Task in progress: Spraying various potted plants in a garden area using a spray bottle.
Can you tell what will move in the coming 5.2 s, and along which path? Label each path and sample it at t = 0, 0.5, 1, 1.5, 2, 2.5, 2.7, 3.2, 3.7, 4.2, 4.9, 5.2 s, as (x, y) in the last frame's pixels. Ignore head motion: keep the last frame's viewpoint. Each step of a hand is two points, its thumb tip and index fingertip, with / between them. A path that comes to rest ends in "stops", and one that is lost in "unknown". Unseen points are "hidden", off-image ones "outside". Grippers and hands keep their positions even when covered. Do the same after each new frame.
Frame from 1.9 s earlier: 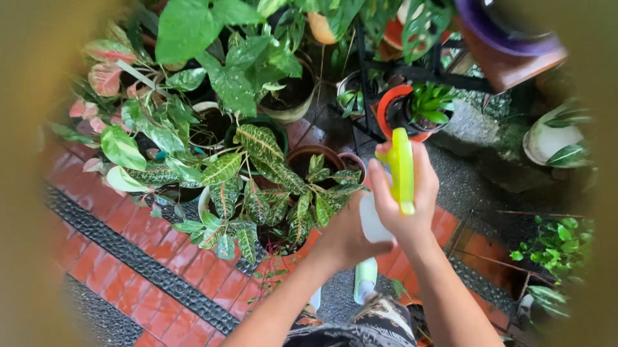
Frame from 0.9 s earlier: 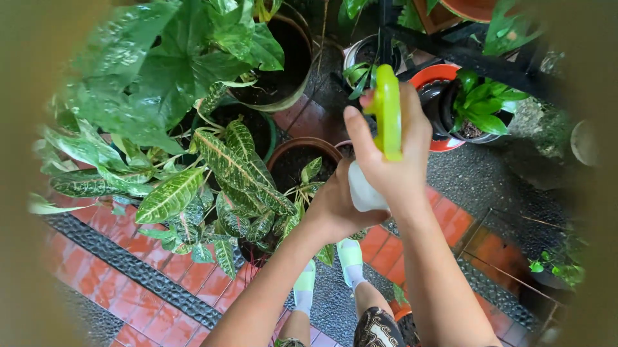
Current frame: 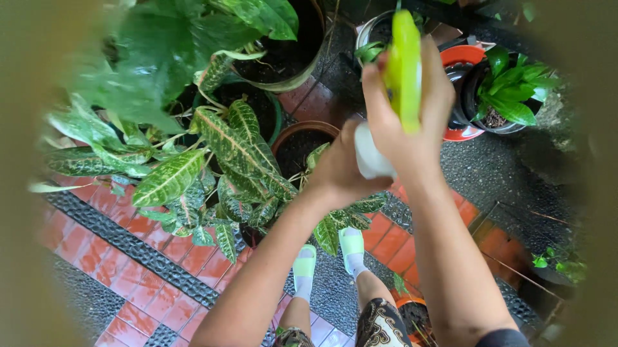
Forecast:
white spray bottle with yellow-green trigger: (390, 116) outside outside outside (376, 302) (365, 266) (367, 268) outside outside outside outside outside
left hand: (391, 185)/(365, 127) outside outside outside/(353, 305) outside/(358, 270) (408, 315)/(363, 251) (408, 314)/(361, 249) outside outside outside outside outside
right hand: (371, 71)/(392, 58) outside outside outside/(359, 343) (348, 295)/(359, 273) (338, 255)/(348, 244) (337, 259)/(346, 242) outside outside outside outside outside

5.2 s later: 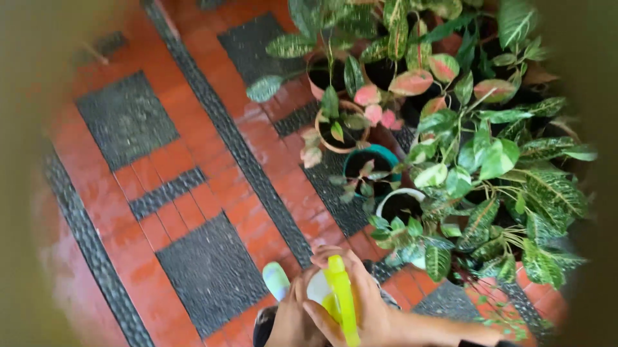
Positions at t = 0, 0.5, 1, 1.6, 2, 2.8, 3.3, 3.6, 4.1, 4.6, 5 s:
white spray bottle with yellow-green trigger: (333, 294) (249, 219) (161, 89) outside outside outside outside outside outside outside outside
left hand: (335, 308)/(325, 269) (261, 252)/(252, 204) (180, 133)/(172, 90) (66, 14)/outside outside outside outside outside outside outside outside
right hand: (309, 303)/(322, 258) (210, 214)/(236, 170) (117, 73)/(127, 22) outside outside outside outside outside outside outside outside

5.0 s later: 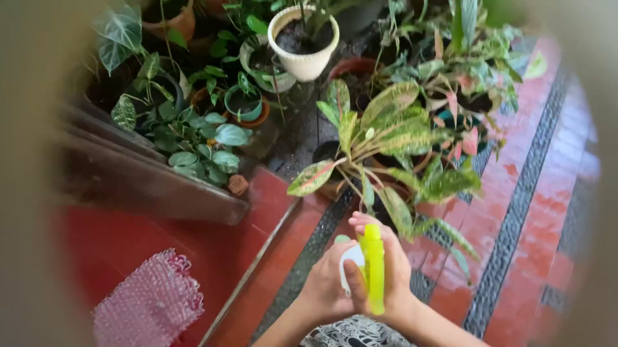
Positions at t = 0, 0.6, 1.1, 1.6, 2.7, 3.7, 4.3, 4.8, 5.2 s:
white spray bottle with yellow-green trigger: (364, 268) (370, 204) (336, 148) (305, 105) (300, 101) (307, 102) (314, 107) (329, 138) (337, 144)
left hand: (370, 290)/(357, 245) (374, 229)/(359, 189) (345, 182)/(338, 148) (313, 137)/(311, 116) (309, 124)/(309, 113) (312, 129)/(312, 114) (318, 134)/(316, 118) (325, 162)/(323, 151) (333, 169)/(331, 157)
right hand: (346, 263)/(363, 229) (356, 190)/(370, 158) (318, 123)/(331, 101) (291, 84)/(300, 69) (287, 87)/(295, 83) (294, 85)/(302, 86) (301, 90)/(309, 89) (322, 119)/(329, 121) (330, 123)/(337, 126)

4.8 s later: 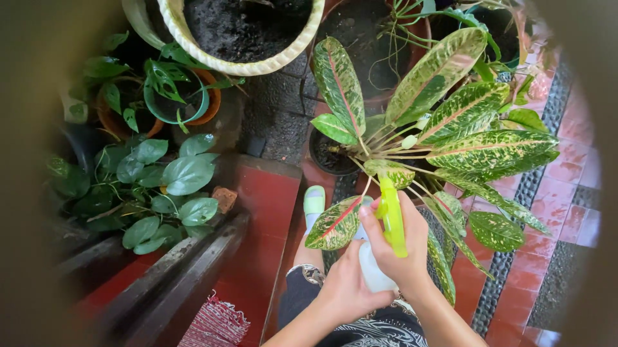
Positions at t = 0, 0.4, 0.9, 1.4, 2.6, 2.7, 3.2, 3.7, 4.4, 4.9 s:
white spray bottle with yellow-green trigger: (384, 237) (399, 241) (402, 242) (408, 216) (422, 164) (422, 164) (428, 112) (372, 211) (248, 246) (263, 233)
left hand: (395, 294)/(370, 240) (408, 295)/(383, 241) (414, 297)/(387, 250) (418, 271)/(389, 215) (417, 223)/(387, 160) (416, 222)/(387, 159) (430, 197)/(393, 132) (379, 241)/(343, 189) (288, 256)/(269, 234) (303, 255)/(277, 231)
right hand: (364, 210)/(375, 205) (380, 212)/(392, 208) (383, 213)/(394, 208) (387, 191)/(402, 175) (394, 132)/(416, 112) (397, 127)/(416, 108) (396, 61)/(420, 52) (330, 202)/(344, 157) (217, 248)/(211, 229) (228, 232)/(227, 220)

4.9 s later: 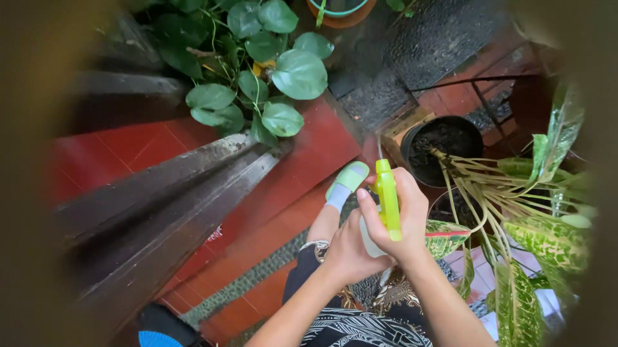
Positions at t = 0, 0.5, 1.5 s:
white spray bottle with yellow-green trigger: (381, 214) (382, 204) (410, 198)
left hand: (396, 259)/(375, 213) (397, 251)/(375, 207) (407, 248)/(393, 191)
right hand: (363, 194)/(373, 181) (358, 182)/(372, 171) (390, 174)/(407, 157)

